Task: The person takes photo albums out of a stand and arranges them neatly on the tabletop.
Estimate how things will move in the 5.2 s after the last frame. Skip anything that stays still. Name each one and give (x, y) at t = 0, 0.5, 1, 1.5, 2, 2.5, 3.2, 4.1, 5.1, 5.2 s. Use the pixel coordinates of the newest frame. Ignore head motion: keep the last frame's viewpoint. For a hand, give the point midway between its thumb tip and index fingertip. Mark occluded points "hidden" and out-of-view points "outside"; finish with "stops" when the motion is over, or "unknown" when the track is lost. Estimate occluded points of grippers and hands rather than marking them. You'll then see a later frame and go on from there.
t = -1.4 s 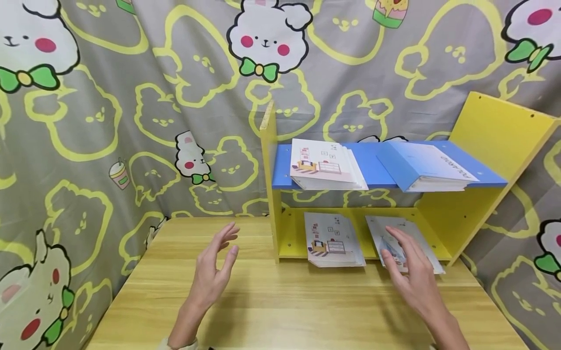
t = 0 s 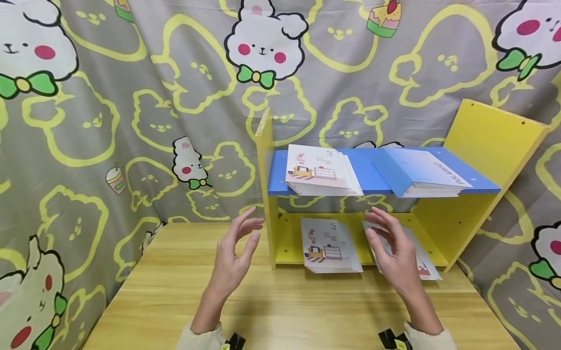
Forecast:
white photo album with room illustration: (322, 169) (322, 169) (322, 169) (322, 169) (322, 169) (322, 169) (323, 170) (320, 172) (323, 181) (322, 180)
left hand: (256, 224) (263, 216) (272, 207) (280, 197) (286, 188) (292, 180) (293, 170) (291, 175) (291, 197) (291, 198)
right hand: (373, 223) (372, 217) (369, 211) (367, 205) (364, 196) (363, 188) (352, 181) (349, 186) (353, 203) (353, 204)

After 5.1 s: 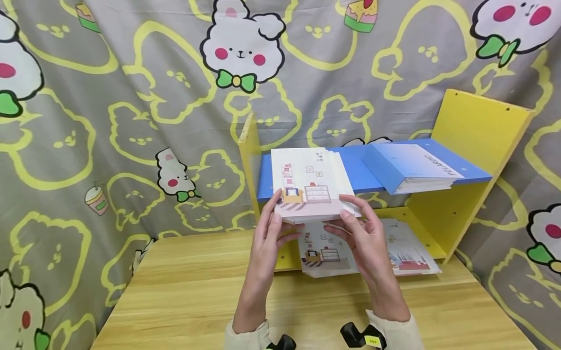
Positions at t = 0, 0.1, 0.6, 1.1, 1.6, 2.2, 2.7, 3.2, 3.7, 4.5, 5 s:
white photo album with room illustration: (312, 183) (311, 183) (312, 189) (311, 195) (311, 200) (315, 208) (324, 210) (317, 208) (315, 206) (302, 207) (291, 209)
left hand: (279, 203) (280, 204) (278, 213) (273, 216) (276, 221) (283, 227) (288, 232) (280, 232) (278, 232) (264, 232) (253, 235)
right hand: (344, 204) (345, 205) (349, 208) (344, 213) (342, 215) (343, 222) (353, 224) (349, 223) (348, 222) (335, 224) (323, 226)

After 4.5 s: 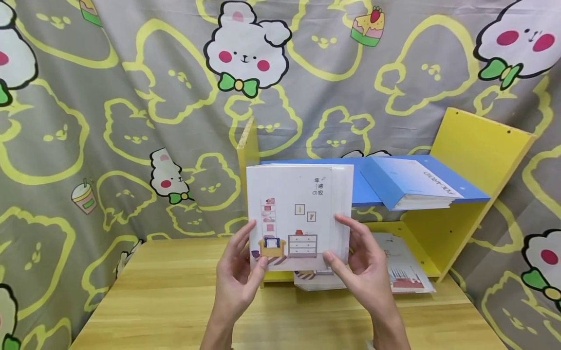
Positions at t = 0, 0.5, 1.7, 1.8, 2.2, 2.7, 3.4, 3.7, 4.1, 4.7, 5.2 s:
white photo album with room illustration: (300, 217) (288, 218) (271, 220) (270, 220) (266, 220) (253, 225) (228, 227) (215, 229) (200, 229) (181, 231) (167, 235)
left hand: (259, 242) (247, 244) (228, 242) (227, 242) (222, 242) (209, 247) (184, 251) (171, 251) (157, 251) (135, 252) (119, 256)
right hand: (333, 237) (321, 238) (302, 244) (301, 244) (296, 246) (282, 250) (259, 253) (247, 254) (232, 254) (211, 258) (197, 264)

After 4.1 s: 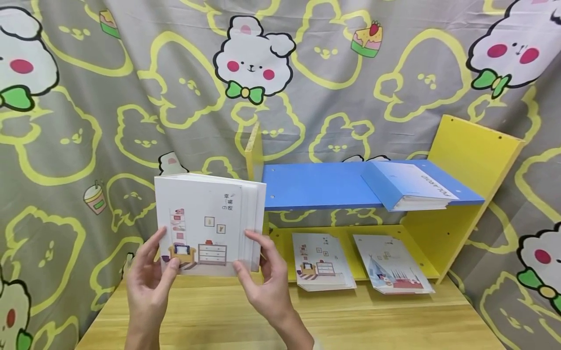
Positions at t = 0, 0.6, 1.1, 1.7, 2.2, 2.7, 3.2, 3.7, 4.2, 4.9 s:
white photo album with room illustration: (209, 226) (191, 228) (178, 231) (167, 234) (159, 234) (154, 236) (150, 238) (153, 240) (159, 240) (166, 239)
left hand: (168, 246) (148, 247) (132, 250) (122, 251) (114, 252) (111, 254) (109, 257) (114, 258) (120, 259) (131, 261)
right hand: (240, 249) (220, 253) (206, 258) (195, 258) (186, 256) (180, 257) (179, 259) (183, 257) (187, 257) (193, 259)

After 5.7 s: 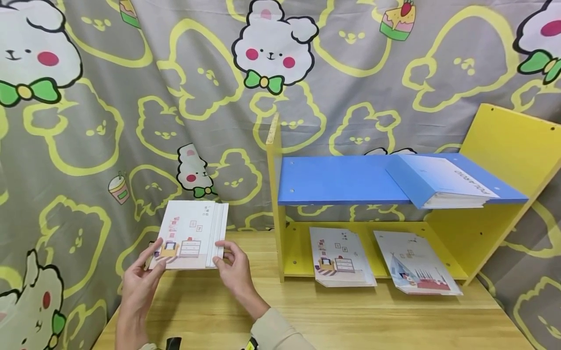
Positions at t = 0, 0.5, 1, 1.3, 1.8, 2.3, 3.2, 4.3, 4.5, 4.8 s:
white photo album with room illustration: (190, 235) (192, 239) (195, 241) (198, 243) (196, 247) (197, 252) (200, 258) (201, 259) stops
left hand: (161, 253) (163, 256) (166, 256) (167, 257) (164, 260) (165, 265) (168, 269) (170, 276) (167, 277) (165, 276)
right hand: (212, 253) (212, 258) (215, 260) (216, 262) (215, 267) (214, 273) (215, 277) (221, 278) stops

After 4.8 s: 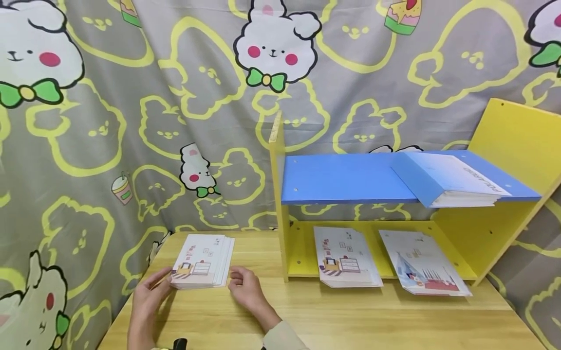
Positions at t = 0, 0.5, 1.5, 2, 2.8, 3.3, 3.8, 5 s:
left hand: (168, 276) (171, 271) (177, 257) (178, 256) (196, 253) (221, 248) (236, 243) (283, 237)
right hand: (228, 279) (226, 284) (230, 276) (236, 286) (254, 293) (271, 274) (292, 258) (348, 229)

